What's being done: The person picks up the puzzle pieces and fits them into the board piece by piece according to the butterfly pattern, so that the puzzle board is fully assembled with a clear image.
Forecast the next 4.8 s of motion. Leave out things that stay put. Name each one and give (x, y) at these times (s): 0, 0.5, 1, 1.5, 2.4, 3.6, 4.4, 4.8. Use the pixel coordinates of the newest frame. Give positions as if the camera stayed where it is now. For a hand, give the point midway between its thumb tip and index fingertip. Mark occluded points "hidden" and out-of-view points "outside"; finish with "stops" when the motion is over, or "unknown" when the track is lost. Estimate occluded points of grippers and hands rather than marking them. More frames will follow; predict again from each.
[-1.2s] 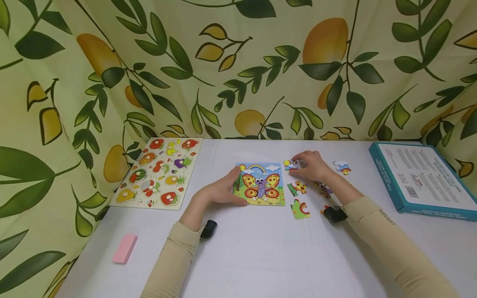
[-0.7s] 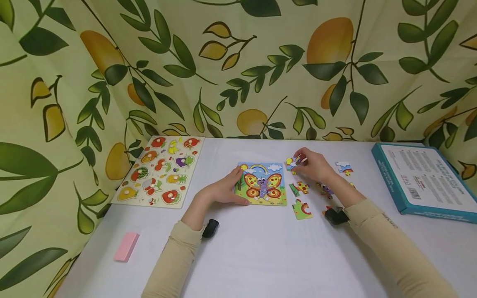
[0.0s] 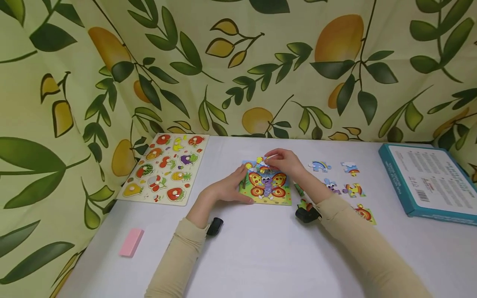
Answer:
sun puzzle piece: (262, 163) (251, 166) stops
rainbow puzzle piece: (320, 166) (320, 166) (320, 166) (320, 166) (320, 166) (318, 166) (291, 163) (268, 168)
right hand: (269, 159) (258, 165) (256, 167) (257, 170) (260, 166) (328, 166) (302, 159) (279, 162)

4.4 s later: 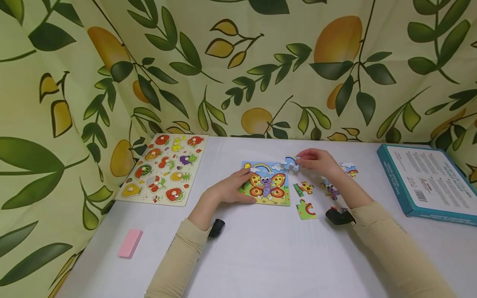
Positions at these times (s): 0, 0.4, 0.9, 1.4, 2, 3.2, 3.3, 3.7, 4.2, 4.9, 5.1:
rainbow puzzle piece: (291, 163) (267, 169) stops
right hand: (301, 159) (279, 163) (272, 166) (271, 165) (272, 167) (271, 170) (272, 169) (298, 157) (334, 157) (356, 168) (355, 165)

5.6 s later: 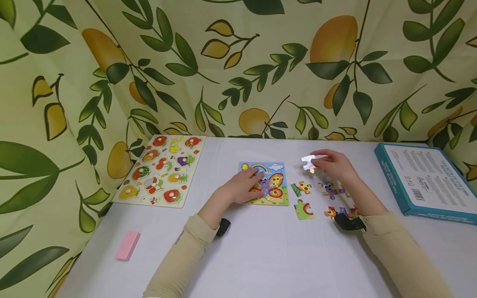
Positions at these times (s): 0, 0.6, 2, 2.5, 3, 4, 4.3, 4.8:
cloud puzzle piece: (309, 162) (276, 168) stops
right hand: (316, 157) (283, 163) (281, 167) (281, 168) (280, 168) (283, 168) (300, 180) (309, 189)

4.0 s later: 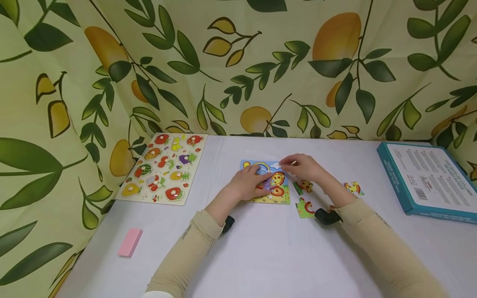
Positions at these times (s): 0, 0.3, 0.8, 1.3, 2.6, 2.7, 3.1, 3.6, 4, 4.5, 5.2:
green-edged wing puzzle piece: (303, 186) (303, 186) (303, 187) (294, 177) (249, 177) stops
left hand: (274, 184) (272, 183) (251, 186) stops
right hand: (285, 167) (302, 179) (310, 188) (302, 179) (255, 177) (255, 177) (254, 178) (254, 181) (255, 180) (267, 175) (314, 181)

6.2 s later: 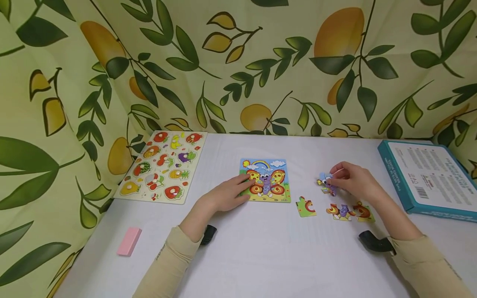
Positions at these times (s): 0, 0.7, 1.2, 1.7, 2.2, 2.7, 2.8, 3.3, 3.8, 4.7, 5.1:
butterfly face puzzle piece: (326, 183) (270, 176) (264, 176) stops
right hand: (333, 179) (279, 171) (272, 172) (271, 174) (271, 174) (270, 174) (270, 174) (270, 174) (271, 172) (305, 176) (344, 181)

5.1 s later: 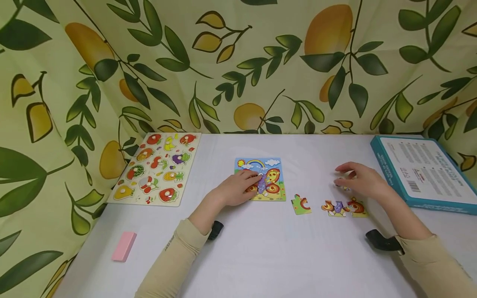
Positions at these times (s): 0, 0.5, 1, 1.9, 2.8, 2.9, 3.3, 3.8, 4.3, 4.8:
yellow wing puzzle piece: (346, 183) (346, 182) (315, 164) (271, 175) stops
right hand: (338, 178) (353, 184) (322, 166) (279, 172) (279, 174) (280, 174) (279, 175) (279, 177) (280, 178) (302, 199)

